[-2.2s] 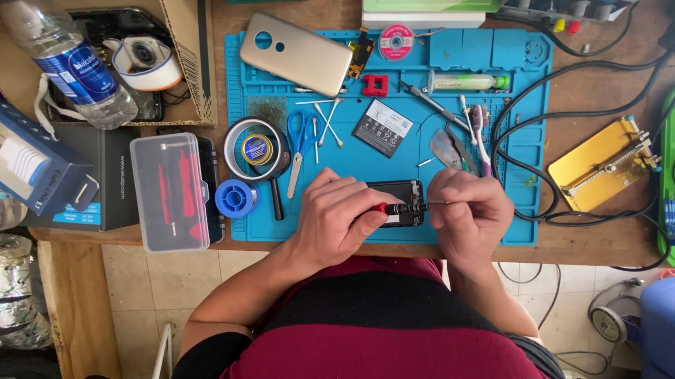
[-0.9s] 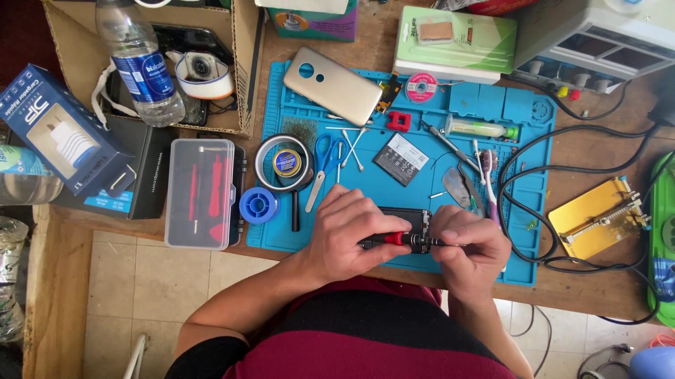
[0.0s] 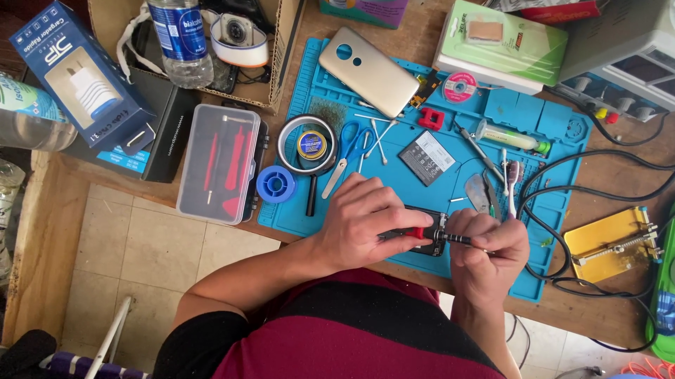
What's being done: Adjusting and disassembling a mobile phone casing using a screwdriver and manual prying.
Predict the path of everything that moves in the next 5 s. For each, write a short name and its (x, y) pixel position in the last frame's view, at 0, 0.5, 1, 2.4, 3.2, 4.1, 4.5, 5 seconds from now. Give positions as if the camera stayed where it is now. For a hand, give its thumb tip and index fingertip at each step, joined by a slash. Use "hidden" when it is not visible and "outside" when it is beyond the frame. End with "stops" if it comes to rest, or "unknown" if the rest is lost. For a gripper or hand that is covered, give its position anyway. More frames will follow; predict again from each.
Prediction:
red and black precision screwdriver: (418, 233) (417, 236) (413, 229) (418, 232) (417, 234) (414, 232) (415, 229) (416, 213)
left hand: (430, 239)/(434, 221) (432, 246)/(437, 225) (429, 240)/(427, 217) (436, 247)/(436, 225) (437, 243)/(435, 224) (430, 242)/(427, 223) (432, 243)/(430, 222) (410, 208)/(429, 201)
right hand: (469, 256)/(478, 246) (469, 251)/(475, 241) (501, 279)/(552, 218) (472, 247)/(474, 225) (472, 250)/(521, 246) (498, 281)/(591, 246) (449, 264)/(525, 214) (419, 247)/(428, 240)

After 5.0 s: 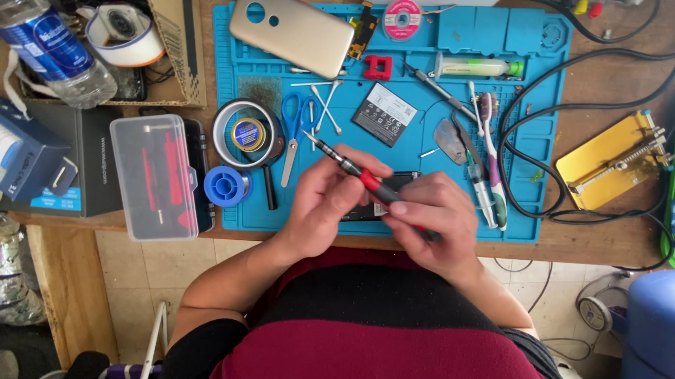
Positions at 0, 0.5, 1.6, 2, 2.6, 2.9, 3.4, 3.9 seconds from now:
red and black precision screwdriver: (371, 182) (471, 162) (515, 173) (511, 172) (510, 170) (469, 180) (418, 97) (423, 86)
black phone with back cover removed: (374, 202) (379, 196) (375, 178) (378, 178) (367, 174) (348, 170) (350, 178) (358, 177)
left hand: (357, 182)/(383, 166) (387, 213)/(392, 161) (416, 198)/(425, 202) (419, 221)/(447, 206) (425, 217)/(430, 214) (398, 228)/(419, 241) (376, 232)/(358, 154) (371, 232)/(377, 161)
right hand: (384, 218)/(391, 209) (469, 220)/(496, 210) (506, 227)/(533, 226) (502, 222)/(530, 222) (492, 204)/(525, 224) (477, 208)/(513, 207) (383, 147)/(400, 124) (397, 131)/(407, 110)

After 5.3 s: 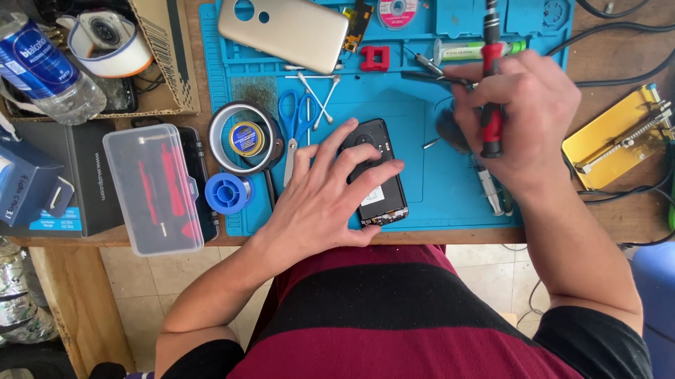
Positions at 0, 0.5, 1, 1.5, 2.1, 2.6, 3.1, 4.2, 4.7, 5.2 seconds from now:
red and black precision screwdriver: (491, 63) (572, 23) (484, 46) (392, 24) (415, 32) (443, 133) (482, 147) (476, 159) (477, 158) (479, 167)
black phone battery with white label: (432, 80) (500, 30) (496, 36) stops
small red magnetizer block: (374, 58) (374, 58) (374, 58) (373, 56) (386, 79) (391, 179) (405, 190) (405, 201) stops
left hand: (379, 229)/(396, 164) (380, 224)/(407, 167) (382, 225)/(404, 170) (382, 224)/(401, 171) (392, 211)/(340, 120) (385, 195)/(373, 162) (396, 204)/(382, 174) (393, 211)/(384, 184) (391, 209)/(383, 184) (384, 200)/(382, 187)
right hand: (458, 79)/(476, 98) (529, 55)/(544, 48) (448, 79)/(461, 77) (379, 62)/(392, 50) (397, 91)/(401, 67) (391, 190)/(425, 198) (419, 214)/(470, 203) (423, 220)/(468, 219) (417, 217)/(467, 214) (412, 217)/(461, 220)

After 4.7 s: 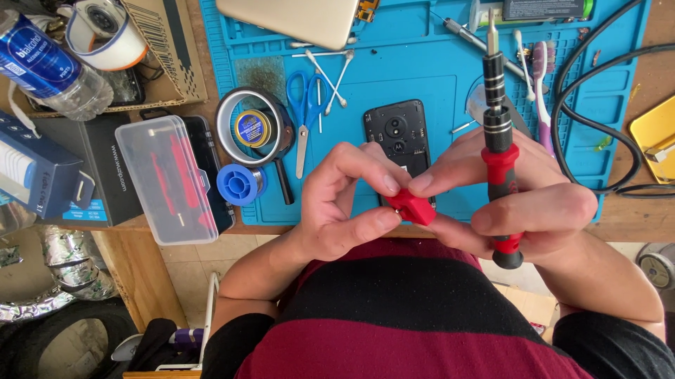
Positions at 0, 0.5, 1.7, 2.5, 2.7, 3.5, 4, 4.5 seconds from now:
red and black precision screwdriver: (501, 160) (503, 170) (527, 213) (506, 228) (505, 228) (514, 232) (589, 209) (631, 197)
small red magnetizer block: (411, 206) (409, 206) (400, 203) (396, 203) (397, 201) (402, 194) (390, 143) (413, 75)
left hand: (394, 217)/(387, 188) (385, 209)/(383, 193) (372, 197)/(378, 188) (366, 193)/(373, 185) (368, 192)/(375, 185) (375, 194)/(376, 188) (367, 150)/(376, 126) (412, 75)/(412, 72)
right hand: (423, 228)/(484, 226) (419, 224)/(476, 231) (536, 292)/(527, 246) (576, 283)/(567, 232) (571, 287)/(559, 232) (549, 295)/(508, 213) outside/(670, 203) outside

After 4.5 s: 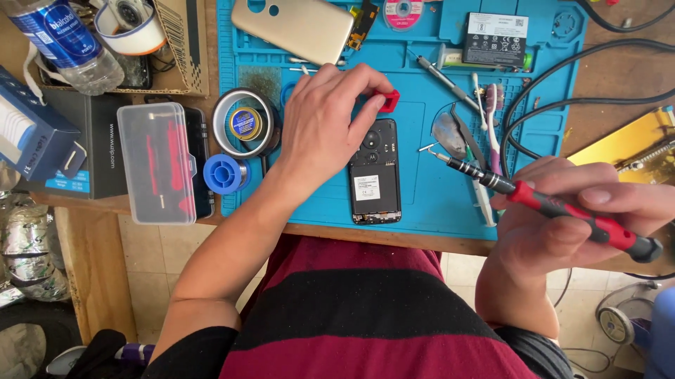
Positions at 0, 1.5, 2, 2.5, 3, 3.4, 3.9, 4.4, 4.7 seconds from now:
red and black precision screwdriver: (536, 200) (514, 202) (512, 202) (506, 211) (504, 209) (499, 182) (504, 179) (513, 163) (505, 169)
left hand: (383, 97)/(383, 95) (387, 153)/(392, 171) (396, 165)/(402, 170) (396, 162)/(404, 164) (373, 155)/(383, 131) (386, 214)/(382, 141) (374, 238)/(382, 155) (370, 208)/(359, 222) (367, 207)/(376, 214)
right hand: (578, 223)/(594, 205) (546, 234)/(571, 209) (536, 235)/(568, 213) (517, 254)/(542, 216) (528, 251)/(525, 215) (546, 228)/(558, 201) (553, 216)/(540, 190) (555, 188)/(543, 181) (548, 194)/(547, 172)

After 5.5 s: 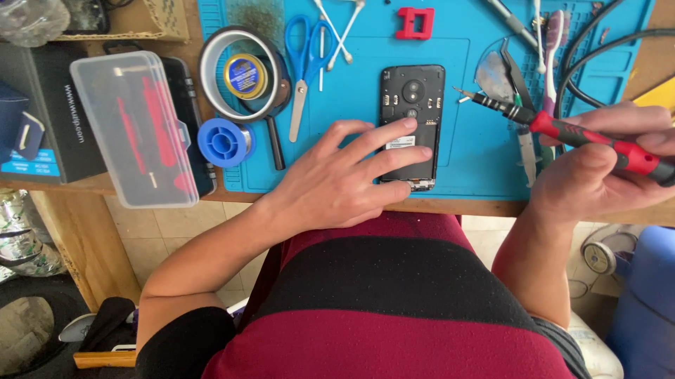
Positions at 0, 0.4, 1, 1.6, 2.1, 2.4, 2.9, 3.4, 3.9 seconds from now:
red and black precision screwdriver: (557, 128) (546, 154) (524, 162) (489, 144) (478, 143) stops
left hand: (399, 182)/(393, 190) (395, 185)/(383, 191) (435, 204)/(431, 201) (445, 215)/(436, 217) (424, 217)/(416, 219) (419, 221)/(410, 222) (406, 237)/(402, 233) (397, 225)/(412, 237) (406, 214)/(414, 230)
right hand: (599, 159)/(637, 147) (584, 191)/(620, 159) (503, 167)/(528, 198) (481, 151)/(504, 175) (477, 152)/(498, 173) (481, 151)/(500, 172) (486, 172)/(509, 183) (493, 173)/(505, 183) (554, 65)/(586, 49)

